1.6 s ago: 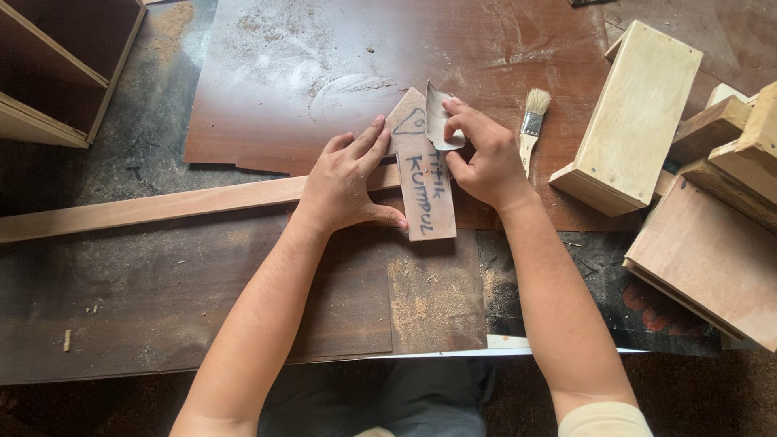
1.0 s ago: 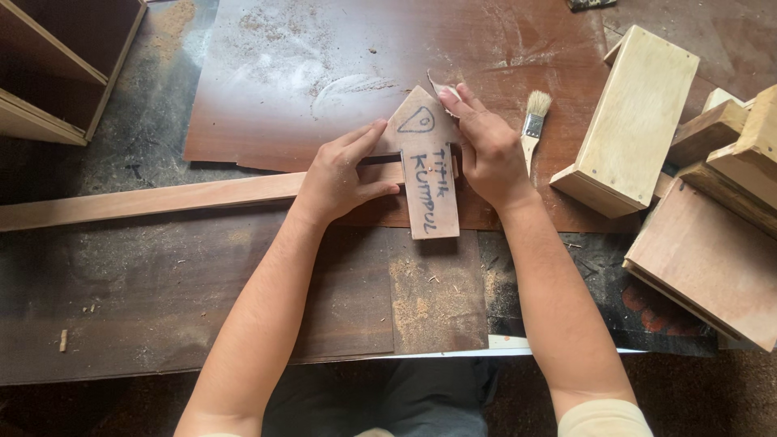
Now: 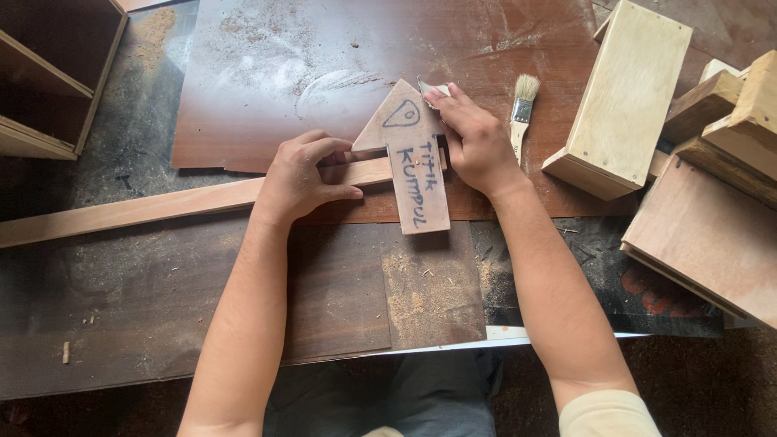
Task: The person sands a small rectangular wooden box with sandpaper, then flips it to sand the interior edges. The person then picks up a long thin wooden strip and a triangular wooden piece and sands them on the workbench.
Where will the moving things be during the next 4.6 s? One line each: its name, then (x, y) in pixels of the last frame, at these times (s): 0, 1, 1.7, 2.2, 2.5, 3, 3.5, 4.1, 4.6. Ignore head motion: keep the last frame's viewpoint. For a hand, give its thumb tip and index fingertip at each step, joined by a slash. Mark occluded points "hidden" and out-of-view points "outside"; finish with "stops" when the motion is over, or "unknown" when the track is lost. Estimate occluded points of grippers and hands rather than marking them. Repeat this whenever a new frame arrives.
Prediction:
small piece of sandpaper: (433, 92) (402, 98) (369, 120) (405, 93) (411, 89) (408, 92) (410, 93) (374, 114) (361, 114)
wooden arrow sign on a long strip: (402, 168) (395, 168) (379, 170) (399, 164) (397, 167) (396, 164) (396, 157) (384, 173) (371, 175)
left hand: (361, 195)/(353, 150) (361, 196)/(353, 150) (360, 193)/(357, 149) (359, 191)/(363, 144) (359, 190)/(361, 146) (361, 188)/(357, 137) (407, 239)/(436, 190) (419, 241)/(445, 208) (414, 244)/(442, 211)
right hand: (448, 122)/(427, 94) (417, 135)/(396, 103) (381, 159)/(364, 129) (423, 129)/(389, 107) (431, 126)/(395, 102) (422, 135)/(392, 110) (422, 138)/(401, 109) (405, 151)/(366, 137) (402, 147)/(359, 136)

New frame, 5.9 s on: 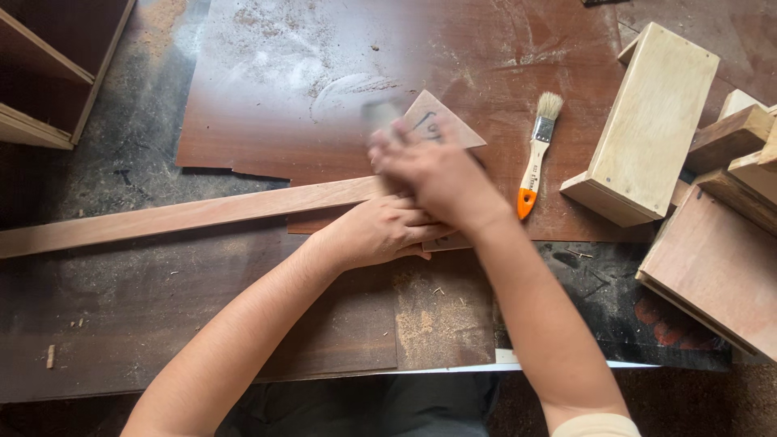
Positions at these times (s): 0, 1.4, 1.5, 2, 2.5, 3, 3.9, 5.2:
small piece of sandpaper: (384, 121) (381, 135) (401, 111) (429, 103) (441, 100) (447, 94) (449, 94) (420, 103)
wooden arrow sign on a long strip: (376, 187) (385, 188) (402, 182) stops
right hand: (408, 162)/(378, 149) (422, 166)/(384, 167) (435, 153)/(396, 149) (454, 141)/(415, 136) (460, 140)/(420, 133) (449, 136)/(425, 127) (454, 132)/(426, 126) (431, 151)/(408, 143)

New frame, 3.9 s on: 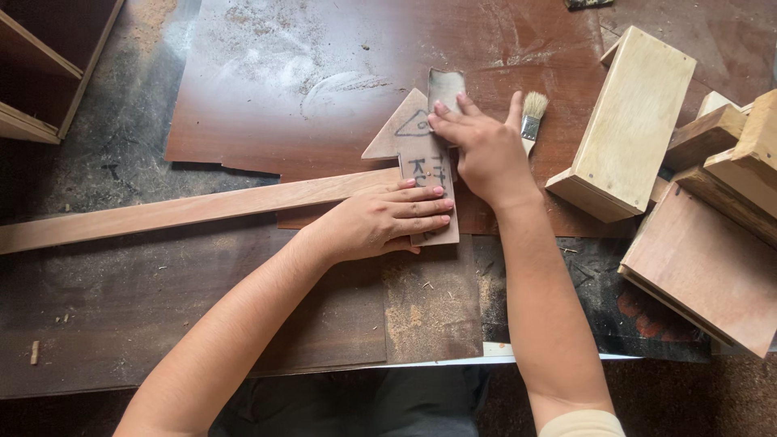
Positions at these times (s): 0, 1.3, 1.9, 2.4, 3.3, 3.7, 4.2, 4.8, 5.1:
small piece of sandpaper: (446, 92) (417, 100) (447, 91) (433, 97) (425, 104) (421, 100) (435, 98) (377, 129) (430, 104)
left hand: (419, 253)/(452, 220) (419, 255)/(450, 220) (418, 253)/(449, 219) (418, 254)/(448, 219) (418, 254)/(448, 221) (418, 254)/(448, 220) (421, 252)/(449, 221) (420, 255)/(449, 221) (396, 235)/(417, 179)
right hand: (451, 129)/(423, 124) (427, 149)/(405, 140) (440, 131)/(417, 122) (437, 144)/(405, 134) (432, 150)/(402, 140) (433, 148)/(405, 144) (433, 149)/(408, 139) (417, 166)/(388, 167) (447, 137)/(423, 131)

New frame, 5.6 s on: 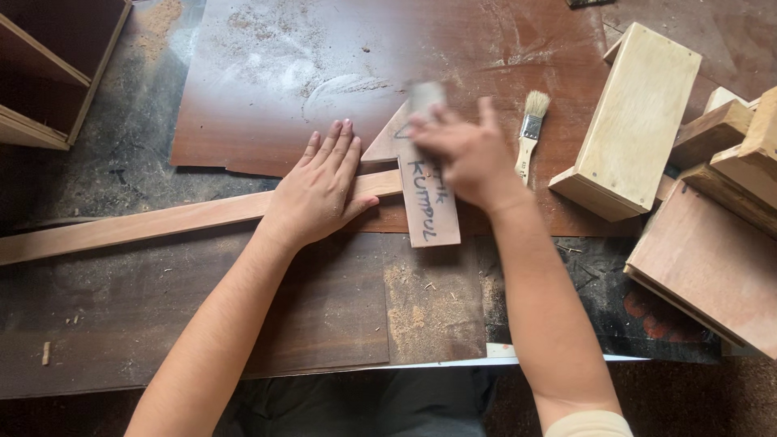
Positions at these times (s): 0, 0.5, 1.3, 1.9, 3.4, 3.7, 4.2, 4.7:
small piece of sandpaper: (426, 102) (421, 102) (421, 102) (416, 103) (354, 148) (447, 100) (396, 121) (379, 142)
wooden arrow sign on a long strip: (408, 181) (404, 180) (404, 182) (405, 180) (370, 194) (404, 182) (400, 181) (393, 183)
left hand: (378, 200)/(353, 136) (377, 200)/(358, 139) (356, 187)/(340, 135) stops
right hand: (428, 151)/(406, 143) (436, 141)/(412, 115) (428, 143)/(401, 126) (436, 148)/(399, 126) (394, 173)/(359, 162) (446, 142)/(428, 116) (420, 166)/(386, 152) (427, 181)/(387, 170)

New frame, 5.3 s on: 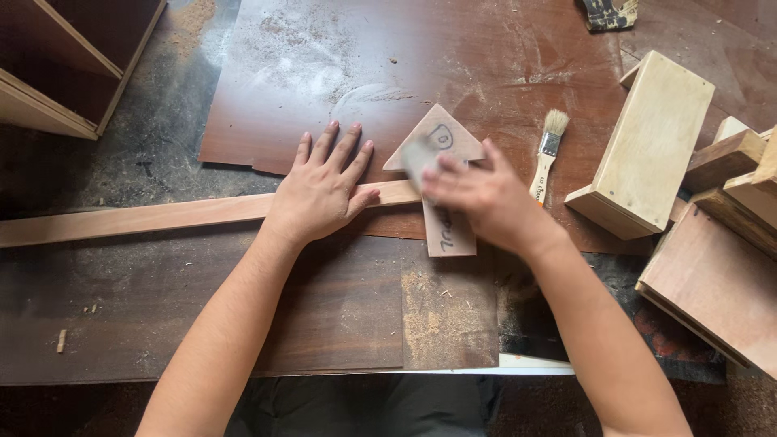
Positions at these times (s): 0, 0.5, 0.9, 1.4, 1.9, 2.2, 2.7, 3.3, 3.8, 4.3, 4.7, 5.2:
small piece of sandpaper: (420, 157) (447, 148) (439, 196) (439, 226) (443, 222) (436, 182) (419, 148) (423, 115) (459, 101) (456, 112) stops
right hand: (460, 189)/(420, 187) (485, 187)/(444, 184) (481, 221)/(445, 224) (485, 231)/(453, 241) (487, 228)/(457, 237) (471, 205)/(443, 210) (445, 188)/(415, 177) (446, 146)/(418, 140) (459, 144)/(435, 130) (457, 156)/(433, 139) (457, 147)/(434, 132) (455, 148)/(428, 135)

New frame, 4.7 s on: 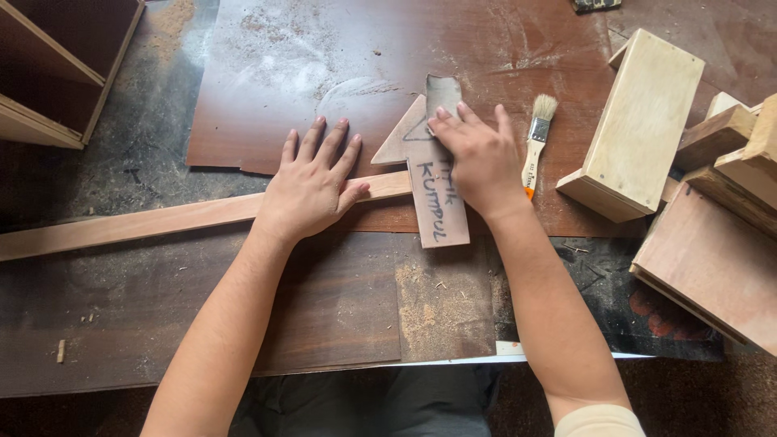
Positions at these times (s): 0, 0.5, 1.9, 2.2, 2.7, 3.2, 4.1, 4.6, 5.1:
small piece of sandpaper: (443, 97) (441, 100) (443, 96) (377, 130) (413, 111) (423, 104) (390, 120) (383, 125) (399, 117)
right hand: (445, 139)/(421, 124) (443, 140)/(416, 127) (451, 138)/(422, 125) (418, 167)/(388, 162) (439, 149)/(409, 140) (442, 143)/(412, 130) (422, 158)/(392, 151) (419, 163)/(391, 158) (429, 161)/(397, 153)

